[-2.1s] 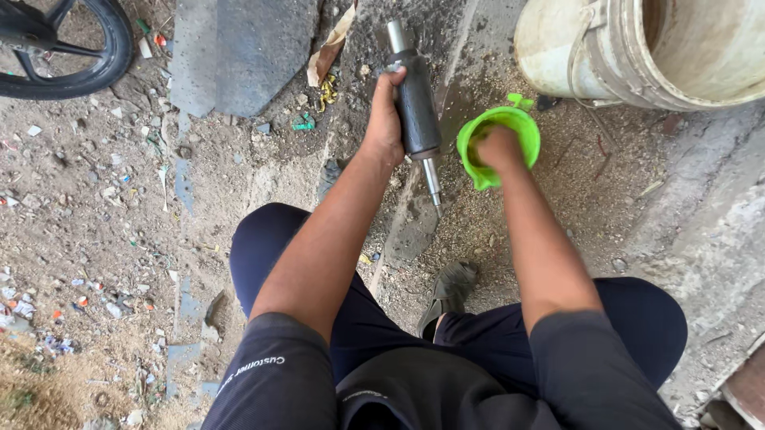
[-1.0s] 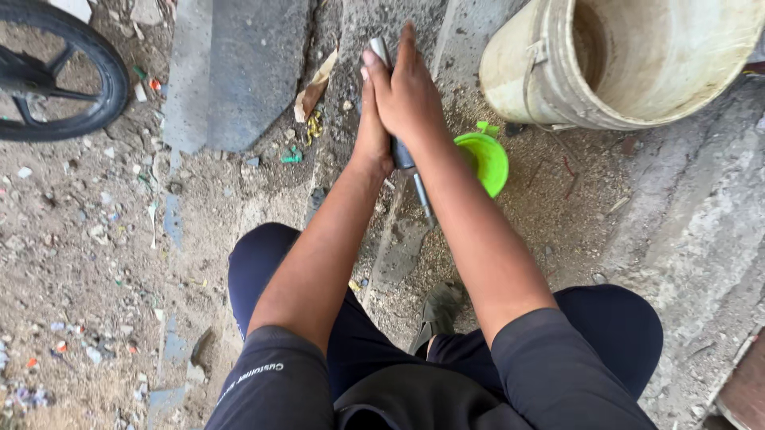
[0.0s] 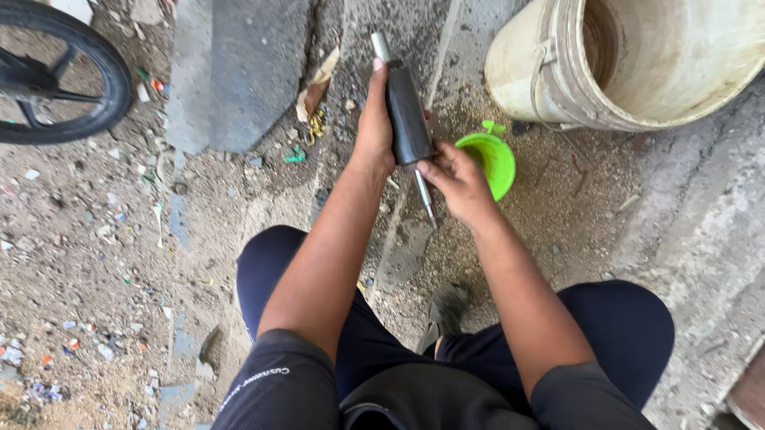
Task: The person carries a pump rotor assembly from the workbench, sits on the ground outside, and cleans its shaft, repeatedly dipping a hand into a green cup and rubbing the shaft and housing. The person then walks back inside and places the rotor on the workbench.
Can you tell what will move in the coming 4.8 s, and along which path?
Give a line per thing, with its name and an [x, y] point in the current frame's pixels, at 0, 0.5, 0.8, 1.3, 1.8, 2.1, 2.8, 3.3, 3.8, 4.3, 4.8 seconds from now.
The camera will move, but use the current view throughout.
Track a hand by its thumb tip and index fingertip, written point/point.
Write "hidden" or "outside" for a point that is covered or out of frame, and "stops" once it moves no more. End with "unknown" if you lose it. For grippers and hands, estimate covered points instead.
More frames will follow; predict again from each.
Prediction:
dark cylindrical pump rotor with steel shaft: [405, 116] [407, 125] [408, 129] [411, 121] [415, 116] [411, 119] [402, 122] [413, 109] [417, 104] [399, 112] [395, 115]
left hand: [374, 67]/[408, 79] [414, 95]/[408, 102] [406, 83]/[412, 100] [375, 84]/[428, 97] [376, 76]/[431, 83] [367, 78]/[421, 77] [403, 77]/[405, 90] [386, 72]/[424, 88] [379, 62]/[434, 65] [356, 68]/[403, 77] [387, 75]/[395, 83]
right hand: [414, 159]/[414, 140] [448, 170]/[455, 163] [435, 146]/[430, 154] [380, 191]/[400, 124] [390, 104]/[442, 60] [388, 116]/[435, 72] [451, 135]/[440, 147] [394, 177]/[403, 124] [395, 92]/[438, 46] [418, 157]/[417, 147] [446, 147]/[442, 148]

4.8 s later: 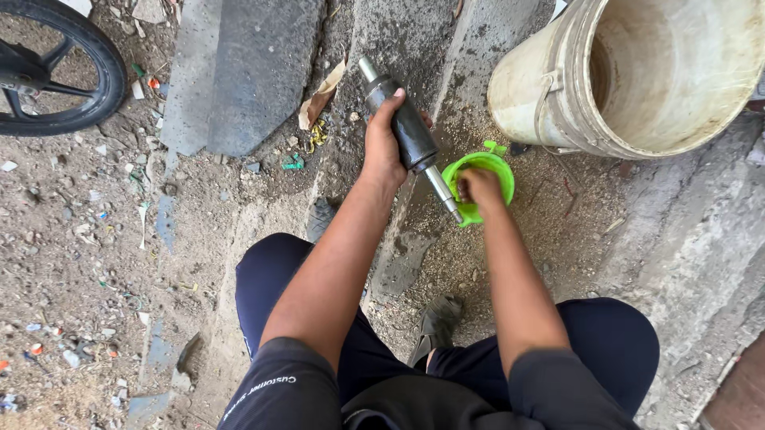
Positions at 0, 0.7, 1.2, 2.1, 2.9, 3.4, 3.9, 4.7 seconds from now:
dark cylindrical pump rotor with steel shaft: [404, 128] [424, 132] [423, 128] [413, 120] [410, 134] [405, 133] [416, 133] [433, 146]
left hand: [400, 89]/[405, 97] [424, 96]/[415, 105] [421, 95]/[412, 102] [386, 79]/[420, 94] [384, 97]/[403, 115] [388, 91]/[400, 113] [414, 97]/[413, 108] [448, 114]/[452, 135]
right hand: [449, 161]/[445, 162] [443, 181]/[454, 164] [433, 174]/[455, 166] [456, 123]/[429, 137] [440, 133]/[432, 145] [454, 177]/[453, 161] [485, 166]/[465, 167] [466, 180]/[453, 164]

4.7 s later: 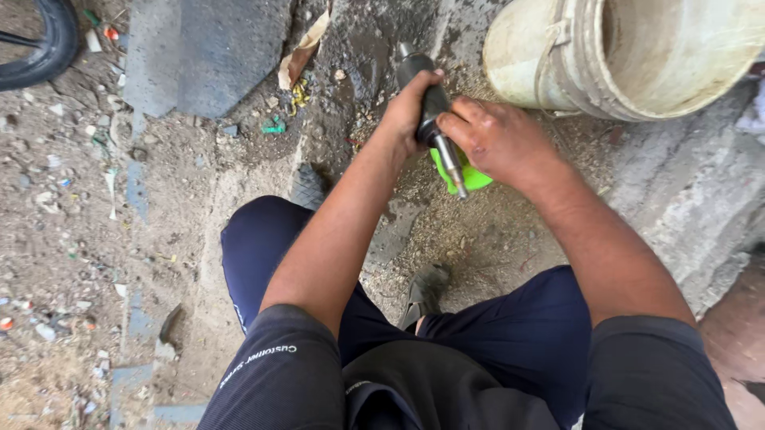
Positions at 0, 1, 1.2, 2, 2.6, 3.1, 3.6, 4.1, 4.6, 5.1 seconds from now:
dark cylindrical pump rotor with steel shaft: [426, 103] [411, 73] [414, 89] [406, 66] [390, 74] [404, 71] [386, 65] [362, 60] [376, 62] [394, 67]
left hand: [443, 66]/[446, 91] [425, 38]/[410, 38] [430, 51]/[411, 49] [413, 27]/[402, 39] [391, 32]/[379, 40] [416, 35]/[401, 36] [392, 20]/[376, 21] [368, 12]/[359, 22] [383, 13]/[372, 23] [402, 23]/[389, 33]
right hand: [460, 140]/[446, 122] [434, 148]/[440, 134] [436, 135]/[435, 131] [438, 141]/[437, 117] [438, 109]/[445, 89] [401, 140]/[408, 142] [417, 150]/[433, 164] [429, 137]/[434, 132] [449, 152]/[430, 140] [422, 133]/[434, 128]

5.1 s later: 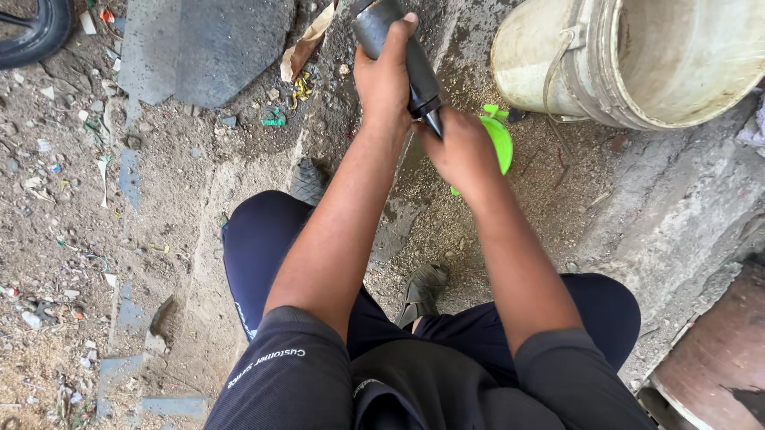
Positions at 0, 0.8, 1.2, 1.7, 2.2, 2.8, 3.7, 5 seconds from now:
dark cylindrical pump rotor with steel shaft: [399, 59] [353, 33] [376, 56] [387, 52] [384, 50] [357, 30] [372, 47] [371, 67]
left hand: [410, 12]/[395, 23] outside [379, 2]/[372, 12] [395, 11]/[382, 21] [390, 6]/[377, 13] outside [348, 3]/[365, 9] [370, 13]/[361, 20]
right hand: [424, 128]/[436, 123] [439, 148]/[444, 171] [440, 122]/[439, 124] [452, 137]/[432, 100] [398, 110]/[401, 114] [441, 141]/[440, 162] [430, 131]/[424, 137] [468, 121]/[454, 131]

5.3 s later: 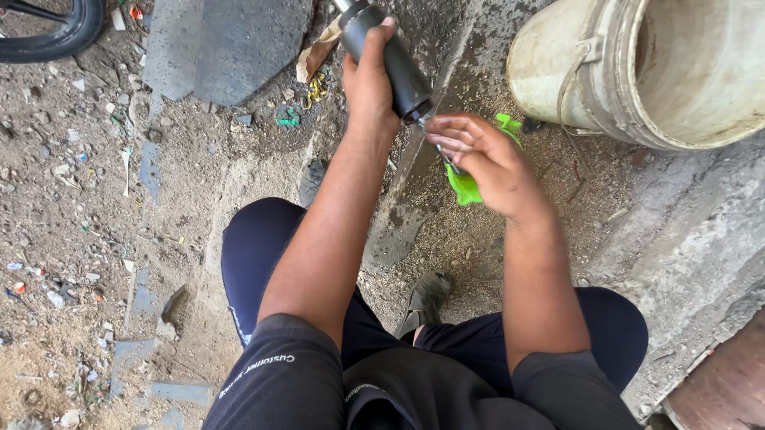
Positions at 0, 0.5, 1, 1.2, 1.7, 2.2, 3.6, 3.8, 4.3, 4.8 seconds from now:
dark cylindrical pump rotor with steel shaft: [387, 64] [396, 65] [392, 54] [396, 82] [379, 136] [386, 157] [365, 154] [368, 154] [369, 158] [376, 150]
left hand: [389, 13]/[380, 21] [402, 22]/[390, 21] [412, 3]/[398, 5] [436, 73]/[402, 34] [397, 162]/[397, 118] [402, 181]/[404, 147] [379, 181]/[386, 146] [383, 180]/[397, 142] [384, 186]/[393, 151] [386, 177]/[398, 144]
right hand: [456, 150]/[433, 118] [403, 132]/[417, 133] [450, 150]/[450, 158] [456, 140]/[465, 135] [463, 150]/[451, 140] [445, 132]/[445, 132] [470, 155]/[454, 150] [454, 170]/[437, 140] [426, 169]/[429, 156] [444, 143]/[443, 131]

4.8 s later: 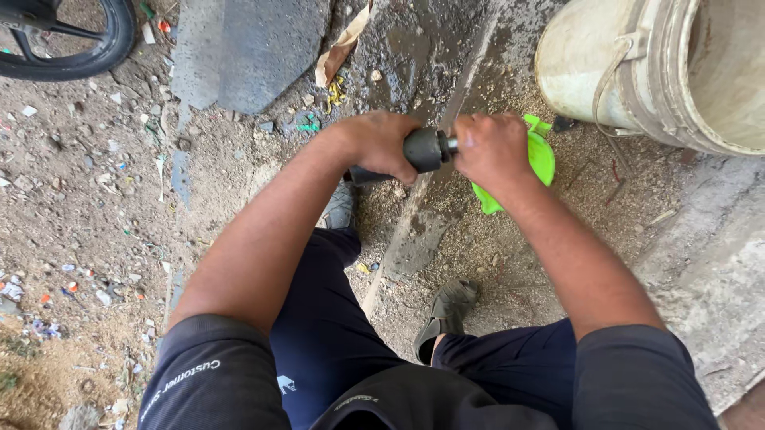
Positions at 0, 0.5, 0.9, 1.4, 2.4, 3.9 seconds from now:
dark cylindrical pump rotor with steel shaft: [393, 156] [381, 158] [388, 158] [393, 168] [375, 150] [395, 152]
left hand: [404, 185]/[416, 150] [393, 186]/[403, 149] [399, 187]/[412, 150] [405, 196]/[415, 160] [391, 179]/[405, 131] [413, 185]/[432, 131]
right hand: [465, 146]/[464, 133] [468, 150]/[476, 142] [476, 177]/[456, 153] [457, 161]/[453, 145] [485, 154]/[494, 158] [468, 164]/[464, 146]

